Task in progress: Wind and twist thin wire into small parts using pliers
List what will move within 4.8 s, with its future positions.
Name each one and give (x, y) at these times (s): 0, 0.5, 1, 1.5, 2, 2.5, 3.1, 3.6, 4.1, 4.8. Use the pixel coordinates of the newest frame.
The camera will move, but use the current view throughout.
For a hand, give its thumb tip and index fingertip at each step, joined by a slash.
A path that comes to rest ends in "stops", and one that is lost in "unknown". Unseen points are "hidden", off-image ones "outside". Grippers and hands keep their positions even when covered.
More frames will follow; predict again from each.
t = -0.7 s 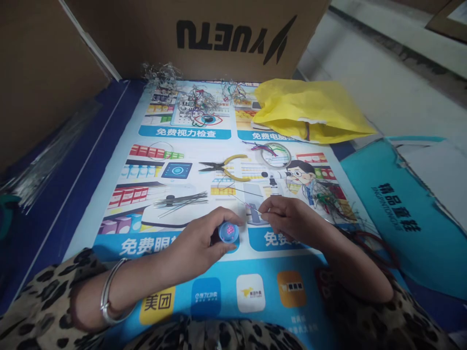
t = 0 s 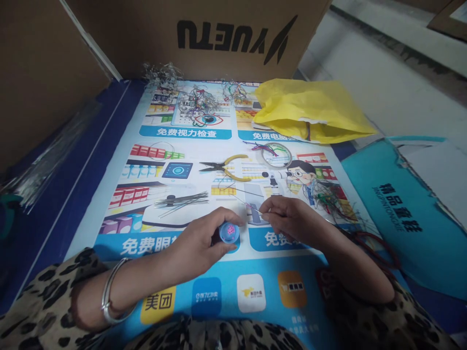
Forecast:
small cylinder with blue cap: (228, 232) (229, 233) (229, 234) (224, 224) (276, 167) (310, 145) (309, 153) stops
thin silver wire: (250, 216) (250, 216) (249, 216) (258, 209) (283, 200) (291, 194) (286, 191) (257, 191) (203, 173) (204, 170)
left hand: (232, 243)/(242, 225) (233, 242)/(241, 224) (233, 245)/(240, 224) (230, 234)/(230, 214) (283, 178)/(275, 164) (312, 156)/(310, 148) (309, 148)/(311, 148) (255, 191)/(260, 177) (194, 165)/(201, 165) (194, 165)/(201, 167)
right hand: (263, 216)/(264, 218) (264, 216)/(263, 217) (264, 218)/(264, 219) (275, 209)/(269, 208) (304, 207)/(289, 202) (310, 203)/(297, 199) (312, 193)/(296, 189) (272, 194)/(263, 190) (215, 174)/(213, 171) (222, 162)/(212, 171)

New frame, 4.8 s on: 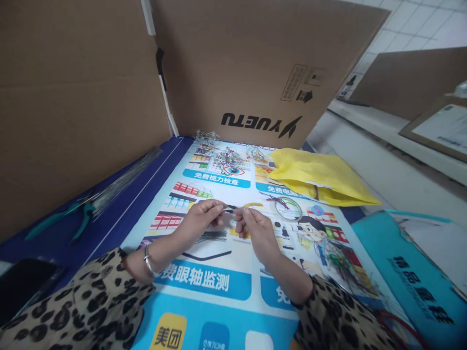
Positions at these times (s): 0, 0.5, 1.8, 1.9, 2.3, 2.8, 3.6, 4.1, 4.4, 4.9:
thin silver wire: (229, 211) (231, 213) (231, 208) (231, 207) (228, 209) (231, 214) (230, 222) (230, 222) (229, 220) (221, 226)
left hand: (224, 207)/(227, 209) (223, 204)/(229, 210) (218, 200)/(223, 203) (219, 201)/(224, 203) (219, 202)/(223, 198) (217, 217)/(225, 210) (222, 224)/(227, 221) (225, 221)/(227, 228) (224, 219)/(223, 225) (217, 201)/(217, 209)
right hand: (244, 208)/(234, 213) (245, 208)/(238, 218) (250, 209)/(242, 206) (250, 208)/(242, 207) (246, 209)/(238, 210) (242, 212)/(234, 214) (234, 218)/(232, 225) (234, 221)/(233, 228) (235, 216)/(232, 220) (235, 218)/(229, 221)

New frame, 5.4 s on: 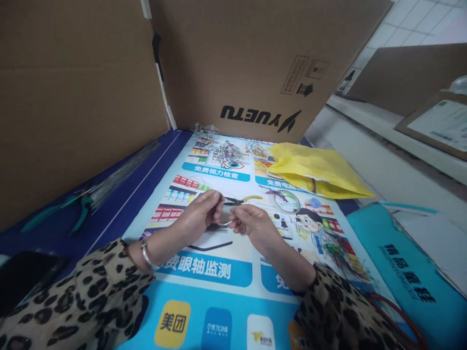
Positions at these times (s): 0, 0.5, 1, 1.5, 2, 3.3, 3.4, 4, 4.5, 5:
thin silver wire: (225, 223) (231, 217) (234, 214) (226, 200) (225, 196) (223, 189) (223, 189) (224, 193) stops
yellow-handled pliers: (242, 201) (242, 201) (242, 201) (244, 203) (252, 207) (246, 213) (246, 214) (244, 217) (243, 220) (243, 225)
left hand: (221, 193)/(224, 203) (233, 211)/(228, 216) (233, 216)/(229, 223) (224, 202)/(221, 207) (223, 202)/(220, 206) (227, 202)/(219, 210) (225, 204)/(218, 209) (224, 208)/(216, 213) (224, 210)/(218, 213) (224, 213)/(221, 215)
right hand: (236, 210)/(231, 212) (240, 207)/(235, 209) (239, 206)/(233, 210) (241, 210)/(240, 200) (248, 206)/(248, 207) (238, 215)/(237, 212) (237, 215)/(236, 214) (236, 219)/(234, 215) (233, 221)/(232, 218) (231, 224)/(230, 222)

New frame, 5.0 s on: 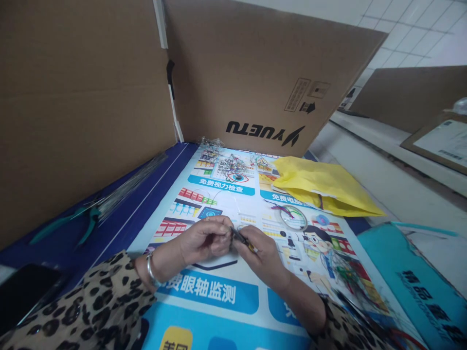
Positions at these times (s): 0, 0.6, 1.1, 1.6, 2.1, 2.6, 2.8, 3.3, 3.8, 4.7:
thin silver wire: (231, 210) (231, 211) (230, 212) (229, 209) (230, 207) (232, 213) (230, 220) (234, 238) (234, 227) (229, 206)
yellow-handled pliers: (249, 244) (247, 247) (246, 246) (246, 243) (248, 234) (246, 241) (246, 244) (246, 255) (247, 249) (251, 230)
left hand: (229, 231)/(226, 233) (228, 234)/(230, 237) (228, 237)/(227, 240) (225, 230)/(224, 231) (230, 215)/(223, 226) (231, 219)/(220, 227) (233, 223)/(219, 230) (235, 243)/(220, 245) (234, 230)/(222, 236) (225, 208)/(217, 219)
right hand: (237, 243)/(235, 240) (235, 247)/(236, 251) (235, 251)/(240, 259) (235, 246)/(238, 253) (239, 237)/(239, 241) (238, 246)/(243, 253) (240, 252)/(247, 259) (245, 268)/(254, 273) (244, 258)/(254, 266) (243, 233)/(252, 245)

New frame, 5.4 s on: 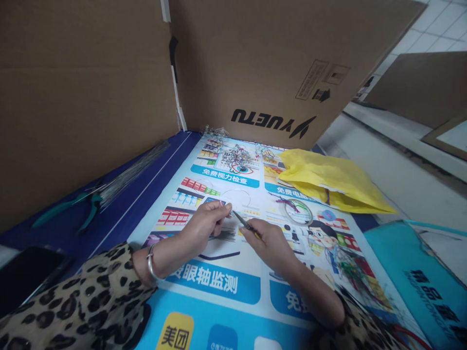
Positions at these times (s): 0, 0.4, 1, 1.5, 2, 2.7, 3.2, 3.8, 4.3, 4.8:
left hand: (234, 205)/(223, 218) (234, 210)/(224, 218) (233, 206)/(223, 215) (234, 206)/(229, 210) (237, 212)/(225, 211) (234, 210)/(223, 209) (234, 211)/(223, 210) (232, 210)/(222, 210) (232, 211)/(222, 208) (235, 214)/(228, 206)
right hand: (243, 229)/(248, 238) (241, 229)/(245, 236) (242, 229)/(245, 235) (246, 226)/(248, 233) (245, 225)/(248, 232) (243, 226)/(246, 227) (243, 228)/(248, 228) (246, 228)/(247, 229) (245, 228)/(248, 230) (246, 227)/(245, 225)

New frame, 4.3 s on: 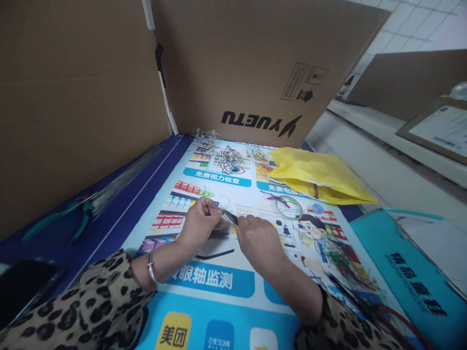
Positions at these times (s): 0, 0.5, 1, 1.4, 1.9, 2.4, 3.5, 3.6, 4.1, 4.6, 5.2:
thin silver wire: (223, 204) (224, 199) (229, 208) (232, 210) (230, 207) (234, 199) (230, 198) (230, 198) (233, 198) (236, 199) (237, 201)
yellow-handled pliers: (238, 222) (245, 224) (243, 228) (245, 230) (245, 229) (254, 221) (247, 224) (247, 223) (248, 225) stops
left hand: (224, 211)/(214, 209) (227, 213)/(220, 206) (227, 226)/(223, 219) (230, 233)/(222, 223) (229, 225)/(223, 218) (224, 204)/(221, 214) (224, 218)/(234, 214) (225, 218)/(235, 215) (228, 218)/(233, 224) (230, 220)/(229, 230) (230, 219)/(229, 230)

